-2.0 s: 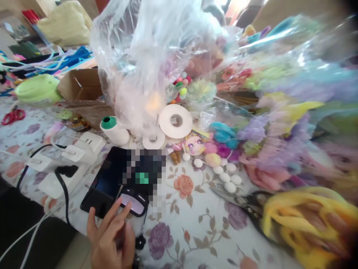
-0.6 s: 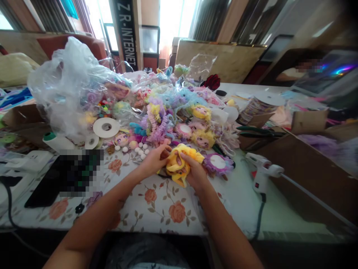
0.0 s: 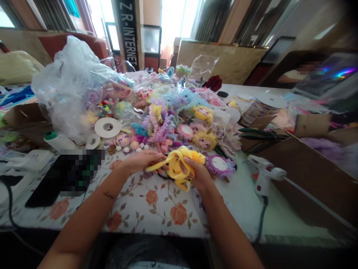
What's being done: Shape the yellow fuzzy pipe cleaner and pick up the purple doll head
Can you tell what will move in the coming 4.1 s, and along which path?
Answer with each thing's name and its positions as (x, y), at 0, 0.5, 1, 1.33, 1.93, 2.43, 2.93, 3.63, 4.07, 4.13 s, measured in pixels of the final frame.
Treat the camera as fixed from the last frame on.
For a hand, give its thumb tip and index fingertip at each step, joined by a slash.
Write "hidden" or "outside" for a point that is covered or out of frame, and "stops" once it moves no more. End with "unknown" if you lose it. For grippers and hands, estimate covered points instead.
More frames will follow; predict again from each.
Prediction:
long yellow fuzzy pipe cleaner: (180, 165) (185, 163) (214, 135) (182, 125) (168, 152) (167, 172) (176, 155) (159, 174) (154, 171) (155, 171)
black-handled scissors: (162, 173) (162, 173) (162, 173) (162, 173) (162, 173) (162, 173) (164, 180) (166, 192) stops
left hand: (165, 154)/(169, 162) (145, 148)/(148, 147) (138, 147)/(140, 141) (143, 152)/(146, 152) (131, 154)/(136, 154) (148, 167)/(155, 163) (153, 156)/(158, 150) (133, 174)/(138, 170) (119, 169)/(127, 167) (118, 167)/(125, 167)
right hand: (183, 157)/(187, 173) (181, 172)/(185, 172) (215, 137)/(221, 139) (190, 115)/(191, 114) (185, 151)/(183, 148) (188, 176)/(185, 176) unknown

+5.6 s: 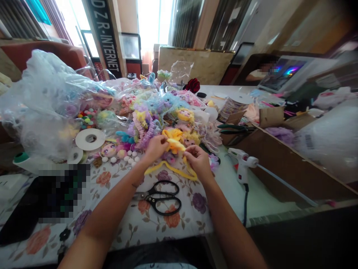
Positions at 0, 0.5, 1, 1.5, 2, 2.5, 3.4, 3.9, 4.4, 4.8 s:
long yellow fuzzy pipe cleaner: (175, 143) (174, 144) (174, 144) (177, 139) (160, 149) (164, 147) (160, 142) (156, 138) (157, 150) (165, 167)
left hand: (168, 143)/(169, 143) (107, 133)/(110, 134) (151, 149)/(153, 154) (187, 103)/(192, 115) outside (84, 141)/(91, 151) (68, 166)/(70, 177) (34, 182)/(69, 188) (51, 167)/(57, 173) (107, 149)/(111, 148)
right hand: (185, 151)/(187, 152) (212, 133)/(214, 131) (194, 133)/(195, 130) (168, 151)/(171, 139) (183, 168)/(177, 157) (185, 122)/(184, 124) (178, 134)/(175, 131) (172, 146)/(168, 136) (163, 149)/(159, 149) (195, 159)/(182, 154)

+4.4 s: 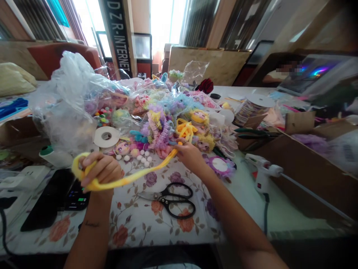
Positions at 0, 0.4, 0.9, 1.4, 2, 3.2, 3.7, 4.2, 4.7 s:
long yellow fuzzy pipe cleaner: (173, 152) (181, 170) (161, 165) (164, 175) (166, 178) (171, 173) (175, 186) (184, 164) (186, 161)
left hand: (78, 164)/(82, 169) (124, 148)/(128, 147) (123, 149)/(125, 148) (135, 198)/(136, 193) (129, 180)/(129, 180) (152, 173)/(157, 175) (142, 174)/(145, 175) (142, 175)/(141, 177) (160, 177)/(161, 174)
right hand: (177, 151)/(172, 151) (210, 163)/(195, 157) (160, 167)/(157, 165) (187, 165)/(181, 162) (198, 181)/(188, 173) (181, 172)/(183, 176) (199, 190)/(194, 185) (207, 158)/(203, 160) (202, 154)/(198, 148)

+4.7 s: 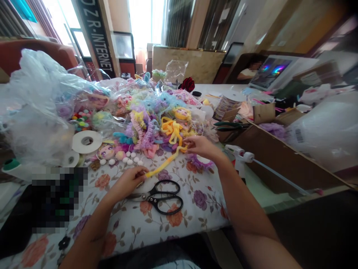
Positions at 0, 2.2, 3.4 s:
long yellow fuzzy pipe cleaner: (171, 157) (167, 139) (167, 139)
purple-haired doll head: (201, 161) hidden (164, 157)
left hand: (148, 176)/(149, 173) (147, 168)/(148, 162) (151, 168)/(148, 161)

